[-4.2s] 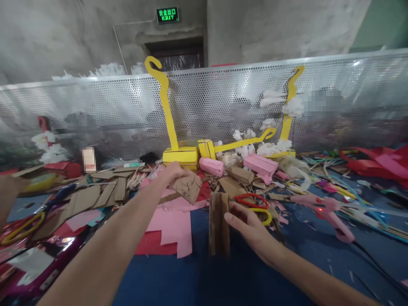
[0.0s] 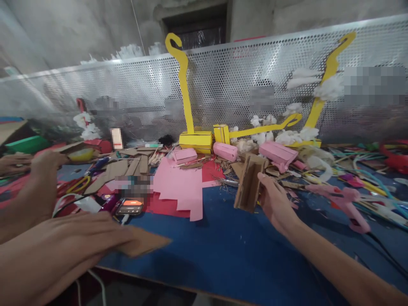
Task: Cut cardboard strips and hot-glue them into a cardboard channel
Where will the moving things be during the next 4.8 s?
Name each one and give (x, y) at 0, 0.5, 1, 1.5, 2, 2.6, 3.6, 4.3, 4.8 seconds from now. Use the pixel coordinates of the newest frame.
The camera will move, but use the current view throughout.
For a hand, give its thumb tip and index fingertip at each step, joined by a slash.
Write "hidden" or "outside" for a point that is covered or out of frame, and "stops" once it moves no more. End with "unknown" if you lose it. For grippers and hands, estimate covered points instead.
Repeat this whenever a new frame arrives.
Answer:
brown cardboard channel: (249, 182) (249, 182) (253, 181) (278, 169) (234, 214) (243, 212) stops
flat square cardboard piece: (140, 242) (176, 213) (204, 191) (220, 189) (199, 146) (197, 161) (217, 171) (213, 154) (211, 150)
scissors with red and yellow handles: (260, 189) (260, 189) (260, 189) (260, 189) (260, 189) (250, 187) (264, 170) stops
right hand: (258, 174)/(256, 177) (258, 175)/(256, 179) (263, 170)/(259, 174) (289, 159)/(279, 162) (232, 191)/(230, 193) (265, 193)/(255, 184) (269, 178)/(269, 173) stops

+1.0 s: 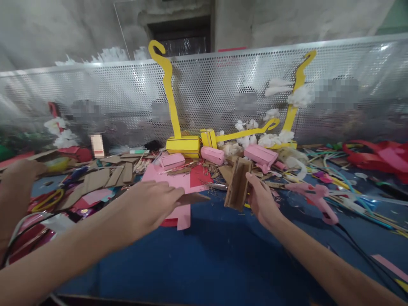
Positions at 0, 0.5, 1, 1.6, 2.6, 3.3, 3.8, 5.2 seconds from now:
brown cardboard channel: (238, 184) (260, 171) (222, 218) (230, 215) (230, 215) (230, 215) (230, 215) (201, 199)
flat square cardboard piece: (190, 198) (207, 194) (185, 151) (184, 167) (204, 176) (200, 159) (199, 154) (179, 180)
scissors with red and yellow handles: (245, 191) (245, 191) (245, 191) (236, 190) (249, 172) (248, 172) (247, 173) (248, 185)
left hand: (179, 206)/(181, 211) (209, 185)/(203, 181) (180, 148)/(175, 149) (177, 164)/(176, 164) (209, 166)/(205, 164) (204, 155)/(202, 156) (199, 148)/(196, 149) (183, 189)/(183, 186)
right hand: (246, 173)/(244, 177) (269, 161)/(261, 164) (219, 195)/(217, 198) (251, 194)/(241, 186) (253, 180)/(253, 175) (252, 180)/(252, 176) (251, 181)/(252, 177) (200, 212)/(204, 190)

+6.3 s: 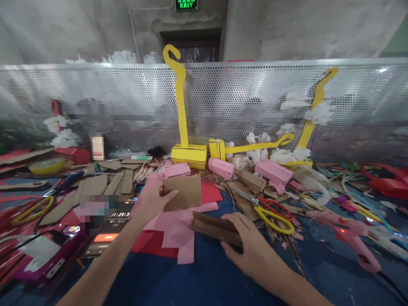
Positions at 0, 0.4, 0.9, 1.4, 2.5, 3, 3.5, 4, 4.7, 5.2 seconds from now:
brown cardboard channel: (217, 230) (216, 229) (217, 227) (219, 224) (218, 231) (219, 232) (220, 253) stops
flat square cardboard piece: (184, 191) (183, 189) (181, 202) (189, 195) (192, 195) (193, 194) (192, 194) (194, 196) (198, 197) (200, 192)
scissors with red and yellow handles: (266, 209) (266, 209) (266, 209) (266, 209) (266, 209) (266, 209) (263, 207) (267, 198) (259, 215) (261, 219)
right hand: (228, 241)/(221, 222) (225, 242)/(222, 221) (228, 238)/(227, 238) (223, 238)/(223, 233) (215, 274)/(211, 226) (214, 270)/(216, 221) (274, 215)/(270, 212) (267, 204)/(269, 197) (258, 221)/(258, 208) (256, 227)/(256, 216)

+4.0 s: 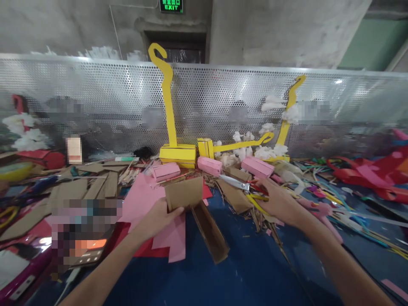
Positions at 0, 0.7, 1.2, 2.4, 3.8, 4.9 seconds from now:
flat square cardboard piece: (184, 194) (189, 194) (190, 189) (186, 199) stops
scissors with red and yellow handles: (252, 190) (246, 206) (248, 209) (244, 207) (235, 204) (236, 204)
left hand: (184, 207)/(187, 197) (186, 208)/(188, 202) (182, 195)/(181, 194) (186, 214)/(189, 202) (184, 215)/(186, 209) (184, 215)/(188, 208)
right hand: (253, 196)/(254, 190) (245, 213)/(245, 201) (244, 217)/(243, 208) (248, 211)/(241, 200) (240, 209)/(230, 197) (240, 208)/(231, 197)

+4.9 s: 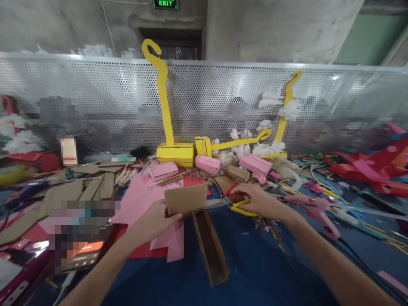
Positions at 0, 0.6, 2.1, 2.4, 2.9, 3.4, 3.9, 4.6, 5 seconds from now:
flat square cardboard piece: (186, 201) (186, 200) (185, 170) (180, 170) (190, 177) (191, 177) (196, 181) (196, 179) (198, 183)
scissors with red and yellow handles: (234, 201) (234, 201) (231, 211) (227, 226) (228, 231) (230, 231) (226, 232) stops
left hand: (182, 215)/(186, 207) (183, 215)/(185, 209) (187, 193)/(188, 197) (191, 197)/(195, 213) (195, 205)/(197, 229) (196, 205)/(201, 226) (197, 211)/(196, 239) (197, 210)/(197, 238) (201, 213)/(195, 248)
right hand: (239, 205)/(230, 195) (239, 206)/(230, 196) (222, 221)/(234, 221) (213, 235)/(224, 232) (215, 238)/(217, 236) (210, 246)/(224, 243) (210, 242)/(212, 237) (207, 242)/(222, 240) (207, 242)/(218, 241)

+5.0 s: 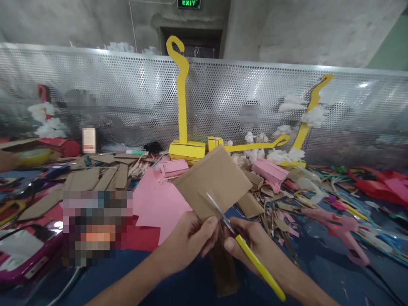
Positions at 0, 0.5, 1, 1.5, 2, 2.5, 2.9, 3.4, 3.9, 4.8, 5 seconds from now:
flat square cardboard piece: (213, 184) (215, 182) (217, 183) (213, 178) (184, 164) (182, 173) (168, 166) (175, 166) (198, 193) (196, 200) (194, 196)
scissors with red and yellow handles: (240, 239) (241, 238) (240, 236) (234, 235) (240, 222) (247, 209) (245, 207) stops
left hand: (216, 215)/(206, 251) (216, 216)/(210, 246) (211, 205)/(207, 212) (210, 204)/(205, 210) (184, 183)/(180, 190) (190, 187)/(187, 185) (177, 180)/(171, 177) (171, 177)/(164, 176) (197, 207)/(197, 198) (193, 216)/(197, 200) (193, 212)/(196, 198)
right hand: (221, 247)/(230, 247) (223, 245)/(237, 249) (223, 241)/(235, 245) (217, 243)/(233, 246) (232, 231)/(226, 217) (237, 213)/(243, 205) (239, 211)/(245, 205) stops

